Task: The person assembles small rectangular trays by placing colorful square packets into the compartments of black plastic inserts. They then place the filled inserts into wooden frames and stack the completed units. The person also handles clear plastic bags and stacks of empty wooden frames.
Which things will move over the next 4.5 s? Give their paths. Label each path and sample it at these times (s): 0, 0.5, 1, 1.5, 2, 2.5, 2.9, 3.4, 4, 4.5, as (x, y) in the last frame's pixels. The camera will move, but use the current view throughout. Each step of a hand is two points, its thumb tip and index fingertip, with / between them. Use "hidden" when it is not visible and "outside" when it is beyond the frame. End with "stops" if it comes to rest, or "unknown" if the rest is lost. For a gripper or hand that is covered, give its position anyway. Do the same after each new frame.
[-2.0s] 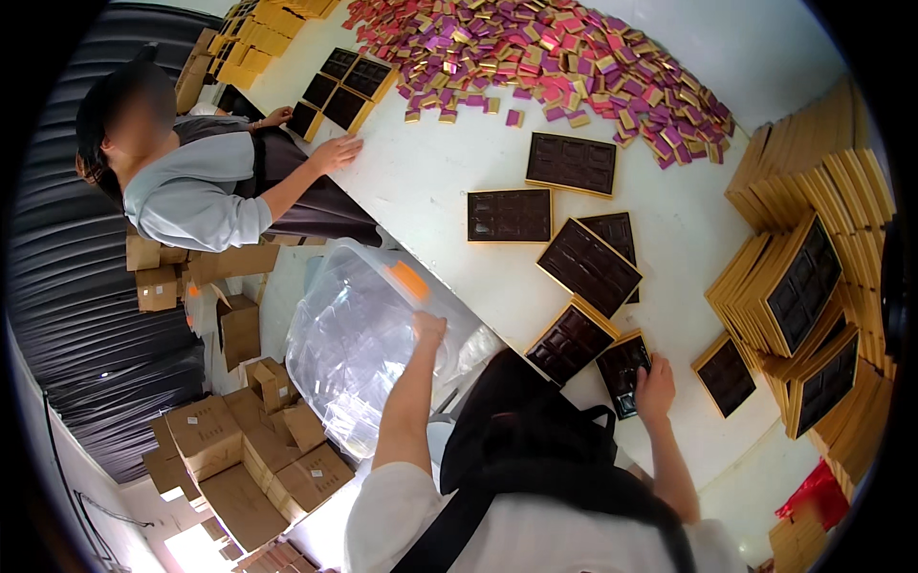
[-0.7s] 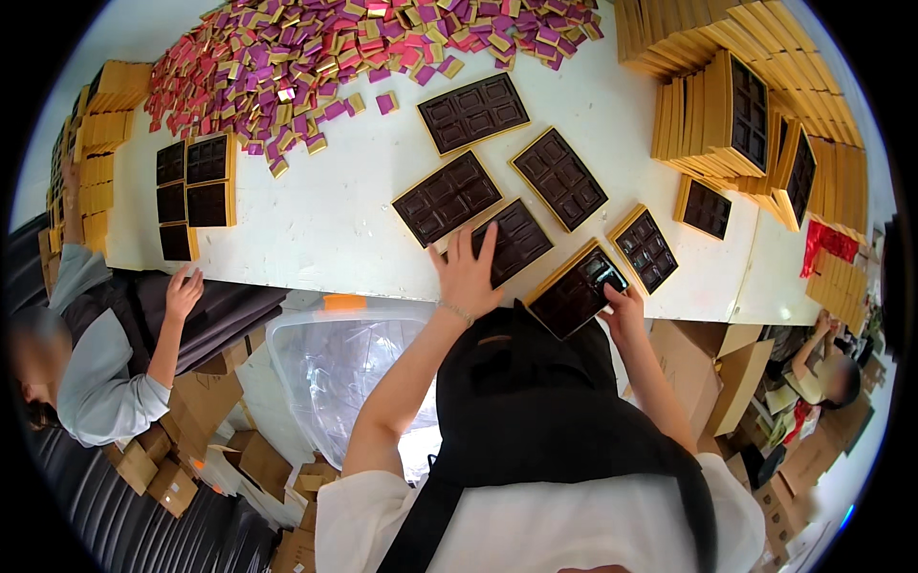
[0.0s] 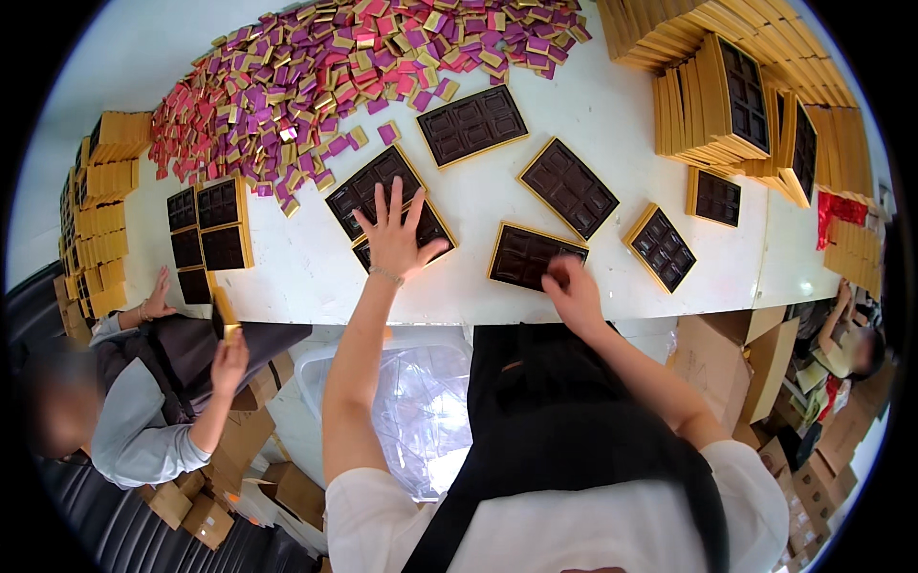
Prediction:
gold-framed black tray: (372, 191) (396, 196) (388, 178) stops
gold-framed black tray: (568, 188) (581, 158) (593, 131) (585, 90) stops
gold-framed black tray: (661, 246) (661, 246) (665, 263) (581, 193) (534, 145) (517, 154) stops
gold-framed black tray: (407, 241) (430, 254) (421, 235) stops
gold-framed black tray: (536, 258) (585, 225) (611, 202) (631, 142) (631, 142) (631, 142) (631, 142) (631, 142) (613, 135) (614, 136)
gold-framed black tray: (714, 198) (714, 198) (714, 198) (714, 198) (611, 210) (623, 199) stops
gold-framed black tray: (743, 93) (743, 93) (743, 93) (743, 93) (743, 93) (747, 94) (641, 133) (470, 292) (424, 286) (424, 281)
gold-framed black tray: (802, 149) (802, 149) (802, 149) (802, 149) (802, 149) (805, 143) (811, 139) (562, 313) (535, 218) (535, 218)
left hand: (444, 238)/(420, 188) (469, 212)/(445, 173) (602, 207)/(609, 167) (529, 195)/(515, 150) (493, 165)/(496, 131) (717, 111)/(672, 71) (588, 155)/(577, 121) (431, 298)/(429, 275) (487, 283)/(472, 248) (466, 253)/(438, 224)
right hand: (541, 278)/(551, 268) (573, 202)/(571, 165) (633, 293)/(649, 264) (663, 217)/(686, 196) (588, 272)/(590, 238) (783, 153)/(822, 164) (778, 164)/(814, 149) (604, 323)/(562, 305) (602, 174)/(606, 127) (685, 124)/(686, 110)

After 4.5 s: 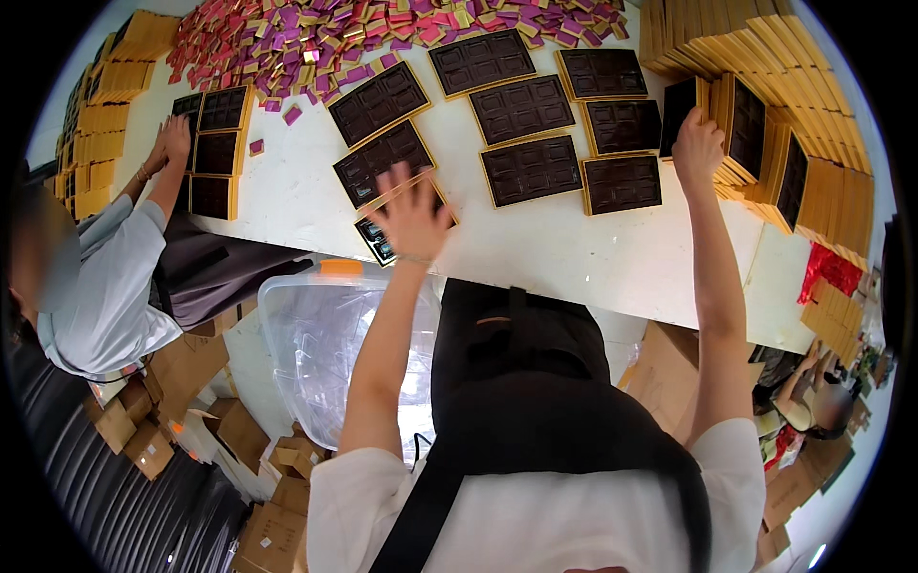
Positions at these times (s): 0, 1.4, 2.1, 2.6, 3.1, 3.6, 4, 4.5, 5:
gold-framed black tray: (482, 62) (477, 62) (489, 81) (491, 90) stops
gold-framed black tray: (377, 103) (380, 108) (395, 119) (400, 131) stops
gold-framed black tray: (622, 125) (622, 125) (611, 127) (604, 134) stops
gold-framed black tray: (403, 221) (438, 234) stops
gold-framed black tray: (681, 116) (586, 217) (542, 260) stops
pink and gold packet: hidden hidden hidden hidden (413, 49) (366, 128) stops
pink and gold packet: hidden hidden hidden hidden (427, 27) (413, 102) (394, 117) stops
pink and gold packet: hidden hidden hidden hidden hidden hidden hidden (399, 31) (413, 48)
left hand: (450, 206)/(428, 172) (484, 102)/(468, 67) (493, 139)/(478, 95) (434, 59)/(424, 44) (413, 56)/(407, 44) (365, 137)/(371, 118) (406, 152)/(376, 125) (368, 67)/(366, 52) (394, 65)/(389, 52)
right hand: (690, 130)/(694, 117) (619, 202)/(620, 175) (586, 115)/(591, 84) (499, 41)/(493, 29) (430, 37)/(415, 21) (427, 112)/(408, 100) (417, 133)/(397, 117) (413, 37)/(397, 26) (419, 54)/(415, 41)

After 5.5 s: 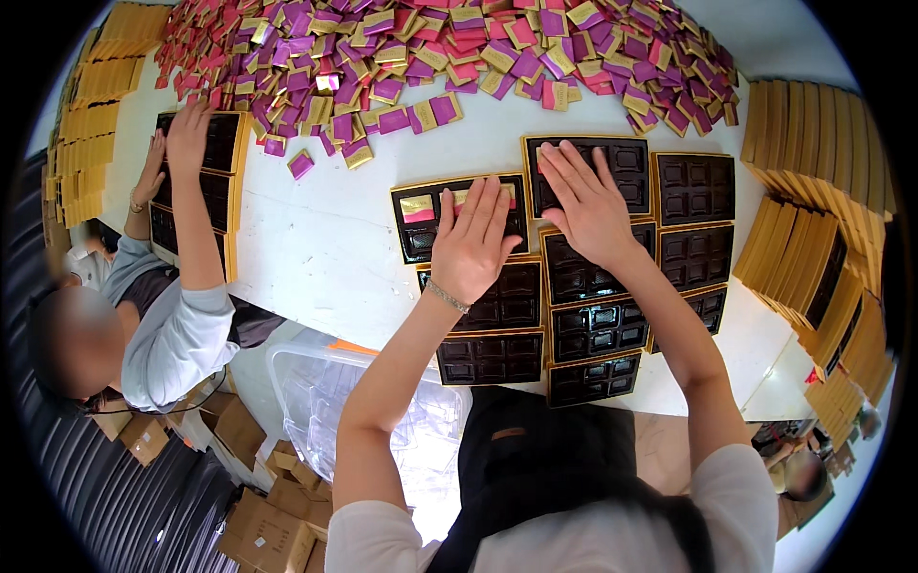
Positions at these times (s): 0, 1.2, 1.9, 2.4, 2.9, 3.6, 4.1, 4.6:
pink and gold packet: hidden (543, 113) (597, 164) (595, 168) stops
pink and gold packet: hidden (597, 108) (629, 164) stops
pink and gold packet: hidden hidden hidden (478, 92) (440, 294) stops
pink and gold packet: hidden hidden hidden (551, 80) (475, 283) stops
left hand: (512, 233)/(504, 195) (518, 106)/(529, 93) (597, 212)/(594, 164) (483, 115)/(471, 102) (439, 273)/(420, 278) (415, 175)/(400, 163) (488, 63)/(470, 27) (454, 84)/(443, 70)
right hand: (548, 208)/(544, 163) (601, 105)/(594, 96) (612, 196)/(623, 158) (535, 99)/(546, 85) (487, 289)/(475, 266) (533, 130)/(525, 115) (511, 79)/(504, 47) (507, 96)/(497, 77)

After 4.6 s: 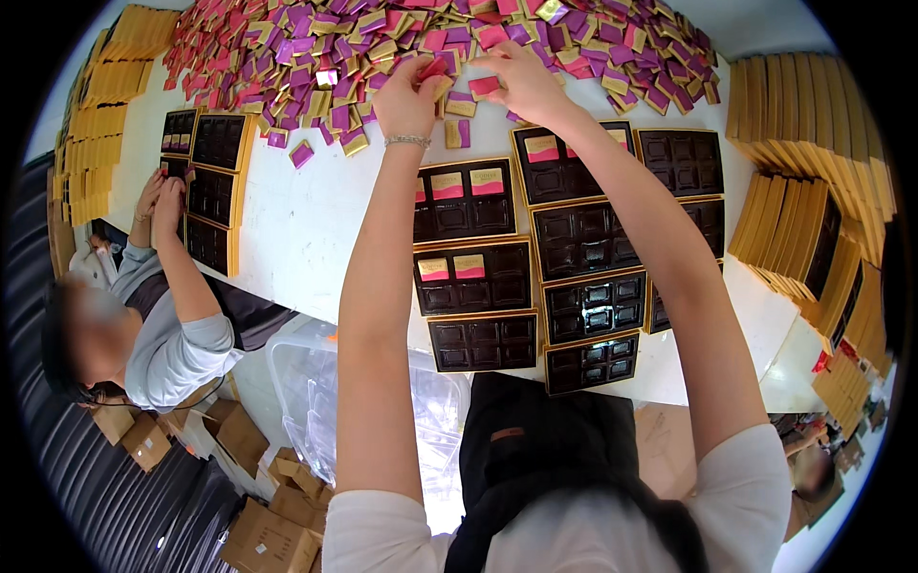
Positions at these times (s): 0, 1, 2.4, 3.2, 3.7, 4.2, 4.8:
pink and gold packet: (485, 86) (517, 269) (507, 262) stops
pink and gold packet: (433, 72) (451, 269) (418, 332) (450, 333) stops
pink and gold packet: (438, 85) (471, 266) (451, 337) (486, 329) stops
pink and gold packet: hidden hidden hidden hidden hidden (500, 64) (597, 135)
left hand: (443, 77)/(432, 65) (450, 267)/(450, 261) (421, 336)/(416, 332) (490, 354)/(463, 325) (428, 215)/(410, 185) (464, 74)/(440, 47) (454, 59)/(450, 44)
right hand: (493, 87)/(483, 70) (522, 259)/(512, 251) (463, 343)/(457, 336) (495, 372)/(486, 333) (552, 118)/(550, 107) (506, 68)/(496, 52) (596, 124)/(581, 107)

